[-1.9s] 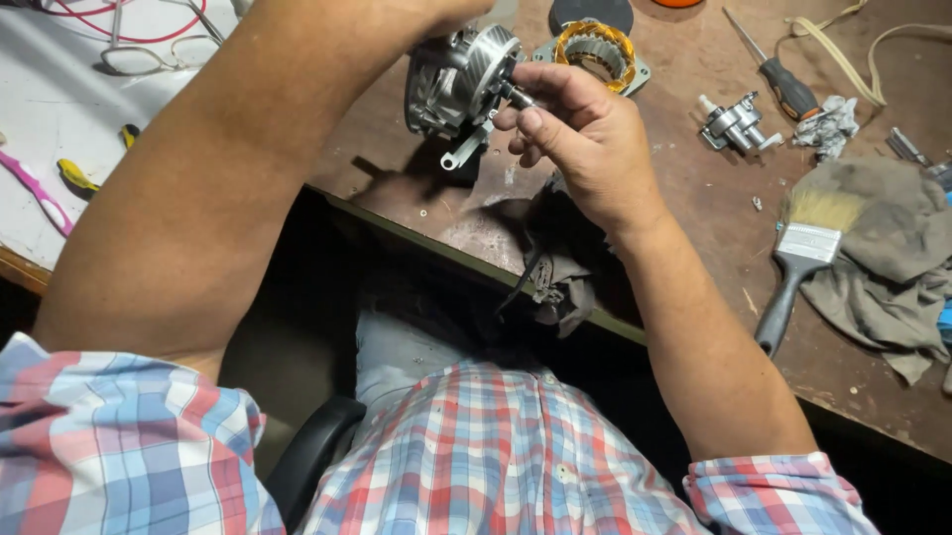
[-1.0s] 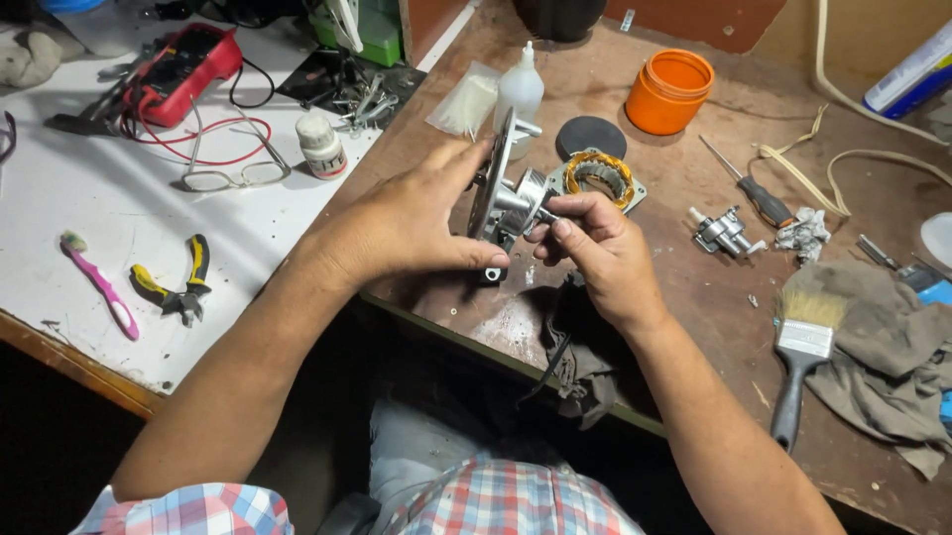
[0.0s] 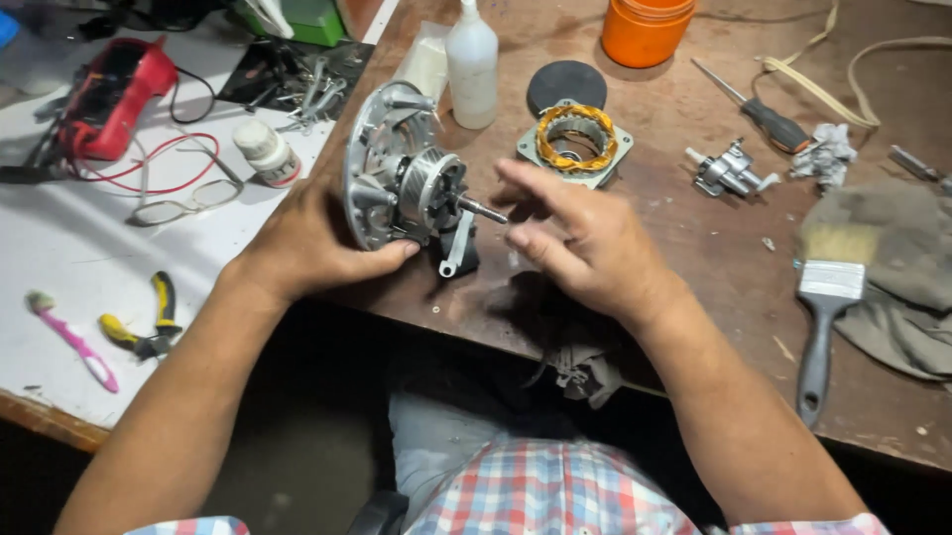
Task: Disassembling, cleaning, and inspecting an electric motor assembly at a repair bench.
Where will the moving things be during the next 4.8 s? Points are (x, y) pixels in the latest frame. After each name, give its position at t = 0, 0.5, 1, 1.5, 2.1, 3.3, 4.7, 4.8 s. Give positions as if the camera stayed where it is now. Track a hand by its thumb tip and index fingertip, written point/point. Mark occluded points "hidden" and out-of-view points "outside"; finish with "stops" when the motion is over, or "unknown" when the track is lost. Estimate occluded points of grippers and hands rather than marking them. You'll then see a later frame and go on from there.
silver motor housing with rotor and shaft: (402, 175) (396, 183) (398, 183) (400, 189) (400, 181) (409, 179) (453, 169) (460, 174)
stator with copper windings: (574, 141) (577, 146) (569, 151) (537, 174) (516, 178) (519, 185) (580, 167) (571, 168)
silver four-spoke motor end bracket: (573, 158) (570, 172) (561, 169) (555, 170) (545, 172) (546, 163) (599, 163) (592, 155)
black power cable with switch: (542, 360) (542, 360) (557, 292) (532, 303) (518, 331) (498, 334) (439, 346) (427, 345)
left hand: (408, 252)/(397, 214) (414, 260)/(398, 221) (419, 260)/(371, 186) (421, 269)/(360, 158) (421, 260)/(366, 174) (428, 256)/(365, 154) (498, 258)/(398, 161) (512, 264)/(392, 154)
right hand: (517, 228)/(510, 160) (626, 143)/(644, 113) (594, 151)/(625, 102) (545, 202)/(602, 89) (513, 233)/(558, 118) (547, 239)/(530, 93) (601, 205)/(635, 26) (584, 213)/(627, 24)

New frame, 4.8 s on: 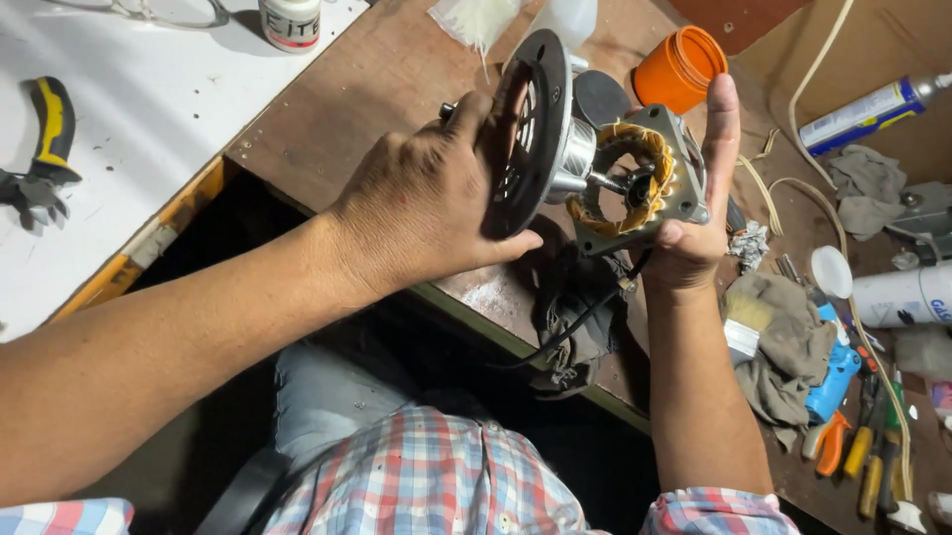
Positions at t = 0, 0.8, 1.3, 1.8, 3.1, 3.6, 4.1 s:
silver motor housing with rotor and shaft: (538, 141) (527, 136) (485, 111) (477, 112) (474, 161) stops
stator with copper windings: (634, 181) (613, 150) (569, 136) (564, 143) (548, 166) (554, 157) (555, 156)
silver four-spoke motor end bracket: (662, 178) (660, 150) (618, 129) (616, 137) (589, 131) (587, 154) (585, 145)
black power cable with switch: (577, 320) (563, 308) (536, 299) (518, 296) (507, 291) stops
left hand: (540, 250)/(481, 87) (529, 263)/(474, 98) (506, 190)/(463, 46) (504, 204)/(448, 62) (526, 221)/(527, 177) (527, 223)/(519, 197) (521, 214)/(433, 116)
right hand: (657, 229)/(726, 79) (599, 210)/(705, 46) (578, 220)/(663, 17) (588, 213)/(638, 43) (525, 154)/(560, 66) (519, 155)/(532, 60) (532, 159)/(544, 72)

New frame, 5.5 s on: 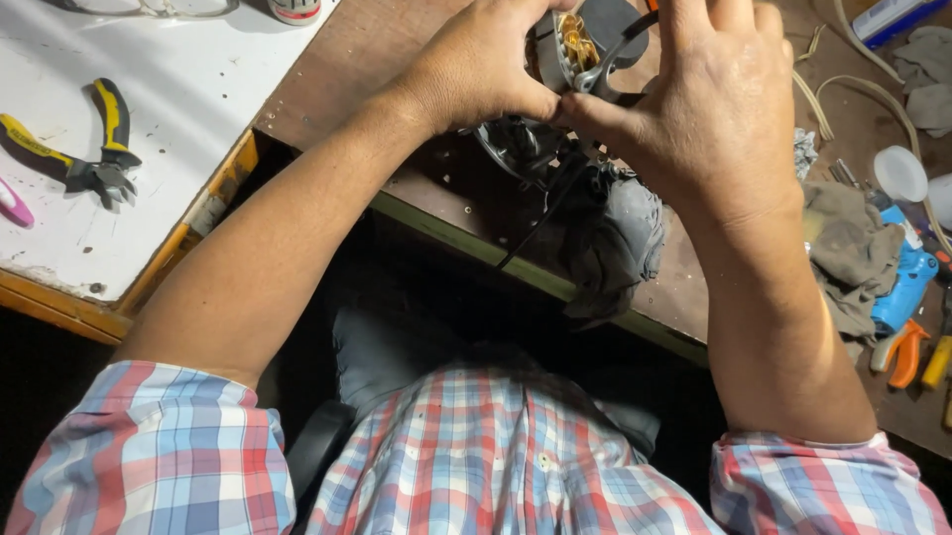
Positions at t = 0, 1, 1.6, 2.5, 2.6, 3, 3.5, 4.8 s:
silver motor housing with rotor and shaft: (518, 146) (523, 150) (511, 149) (488, 102) (490, 95) (494, 109) (494, 109) (533, 77)
stator with copper windings: (565, 48) (573, 61) (572, 69) (545, 85) (549, 79) (554, 90) (554, 90) (595, 69)
silver four-spoke motor end bracket: (625, 67) (617, 147) (611, 163) (543, 271) (543, 271) (543, 271) (559, 280) (537, 281)
black power cable with switch: (535, 226) (545, 233) (547, 231) (548, 209) stops
left hand: (558, 116)/(576, 25) (569, 130)/(576, 13) (564, 120)/(583, 49) (478, 109)/(417, 52) (492, 119)/(445, 76) (466, 237)/(451, 206) (499, 280)/(505, 244) (517, 120)/(519, 81)
right hand: (550, 96)/outside (634, 70)/(592, 103) (592, 99)/(575, 92) (579, 131)/(573, 10) (567, 136)/(575, 8) (610, 105)/(596, 22) (636, 215)/(623, 167) (580, 158)/(623, 22)

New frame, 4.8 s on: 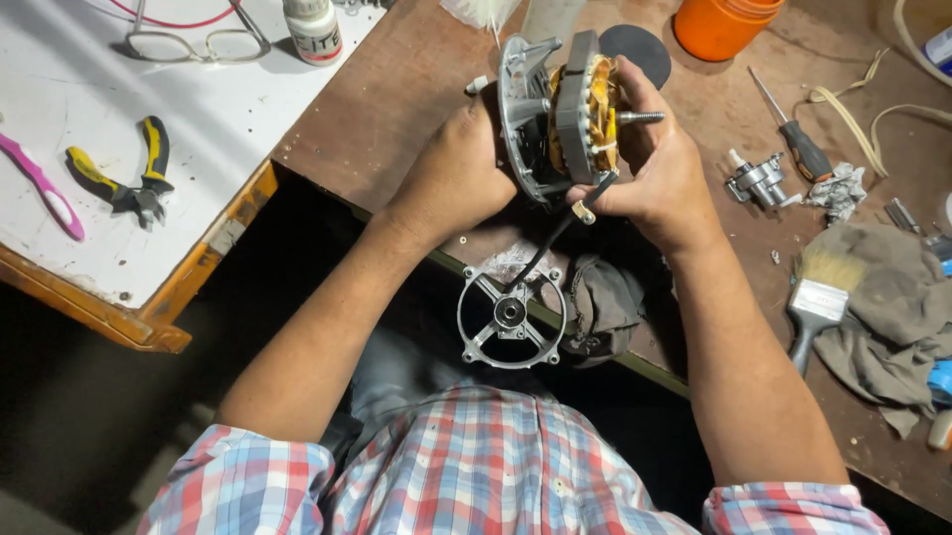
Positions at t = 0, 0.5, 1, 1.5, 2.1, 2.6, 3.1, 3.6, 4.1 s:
silver motor housing with rotor and shaft: (528, 119) (566, 83) (590, 83) (610, 79) (620, 58) (621, 54) (593, 93) (582, 96) (580, 97)
stator with copper windings: (585, 113) (622, 100) (637, 100) (656, 102) (669, 106) (662, 108) (651, 113) stops
black power cable with switch: (546, 247) (559, 246) (560, 246) (560, 251) (575, 247) (572, 247) (567, 252) (578, 249) (587, 244)
left hand: (515, 159)/(518, 121) (564, 128)/(577, 52) (587, 118)/(583, 60) (609, 127)/(589, 46) (651, 101)/(594, 58) (639, 91)/(592, 93) (598, 146)/(605, 17) (603, 149)/(605, 26) (631, 143)/(601, 40)
right hand: (573, 198)/(621, 65) (586, 184)/(646, 57) (585, 183)/(644, 50) (595, 191)/(634, 62) (600, 186)/(615, 69) (609, 184)/(604, 87) (619, 179)/(598, 92) (615, 172)/(589, 99) (625, 169)/(574, 120)

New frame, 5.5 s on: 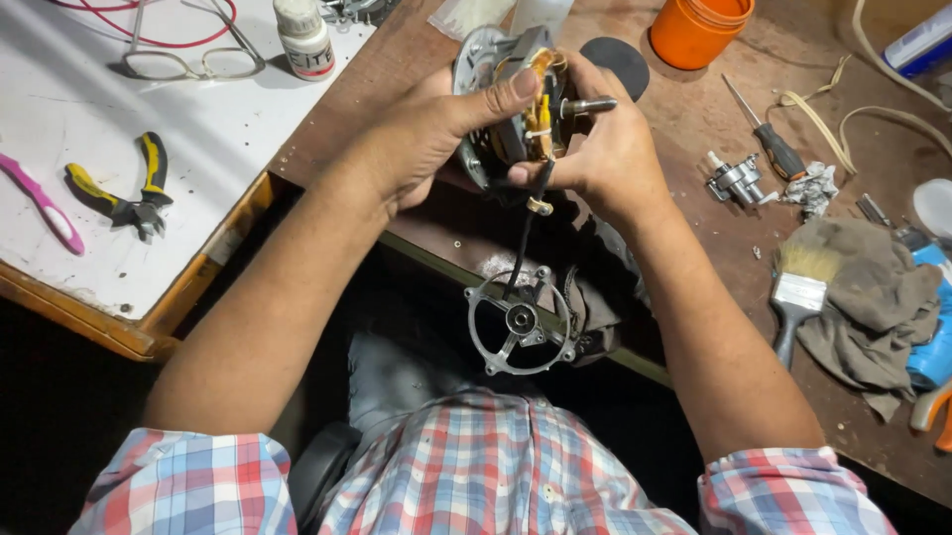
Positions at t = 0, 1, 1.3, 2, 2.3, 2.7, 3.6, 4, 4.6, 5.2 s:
silver motor housing with rotor and shaft: (482, 97) (488, 190) (562, 223) (497, 198) (467, 177) (459, 136) (448, 126) (460, 140) (466, 163) (390, 328)
stator with copper windings: (530, 104) (528, 177) (527, 178) (526, 178) (512, 149) (512, 139) (498, 134) (509, 134) (518, 162) (425, 328)
silver four-spoke motor end bracket: (521, 320) (521, 320) (521, 320) (476, 349) (531, 271) (492, 262) (508, 151) (530, 125) (549, 152) (440, 339)
black power cable with switch: (525, 238) (490, 260) (490, 260) (495, 266) (492, 246) (507, 211) (461, 258) (504, 265) (492, 273) hidden
left hand: (535, 83)/(536, 75) (443, 202)/(464, 190) (434, 222)/(450, 217) (468, 148)/(471, 150) (469, 145)/(496, 123) (469, 135)/(498, 119) (464, 129)/(504, 117) (464, 119)/(499, 111) (480, 169)/(490, 150) (401, 359)/(409, 326)
right hand: (509, 174)/(547, 50) (496, 410)/(481, 404) (476, 361)/(498, 351) (543, 335)/(511, 315) (580, 231)/(565, 226) (534, 264)/(525, 212) (562, 156)/(563, 196) (575, 140)/(564, 180) (614, 180)/(617, 156) (447, 386)/(467, 306)

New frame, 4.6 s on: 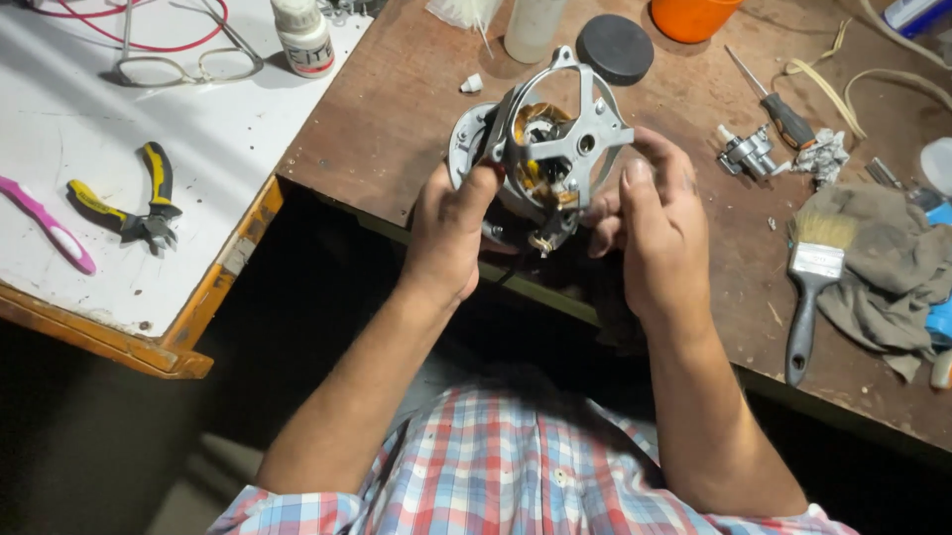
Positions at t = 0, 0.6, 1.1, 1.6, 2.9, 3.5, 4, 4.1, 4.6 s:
silver motor housing with rotor and shaft: (479, 156) (408, 330) (428, 319) (444, 313) (452, 305) (439, 303) (439, 278) (438, 279) (449, 295)
stator with copper windings: (533, 152) (444, 328) (460, 312) (483, 304) (424, 282) (471, 300) (472, 271) (469, 275) (480, 291)
silver four-spoke motor end bracket: (568, 140) (468, 335) (492, 327) (518, 313) (413, 277) (492, 302) (502, 274) (493, 297) (510, 303)
black power cable with switch: (513, 267) hidden hidden hidden (639, 408) (598, 363) hidden hidden hidden
left hand: (497, 162)/(502, 142) (423, 361)/(426, 326) (444, 338)/(446, 313) (462, 324)/(464, 298) (360, 338)/(381, 322) (447, 321)/(451, 292) (452, 295)/(453, 269) (455, 299)/(455, 274) (470, 322)/(469, 283)
right hand: (635, 165)/(633, 139) (472, 385)/(487, 303) (485, 361)/(514, 316) (507, 344)/(542, 299) (946, 468)/(949, 462) (642, 335)/(660, 315) (519, 359)/(538, 282) (498, 352)/(525, 261) (504, 348)/(527, 269)

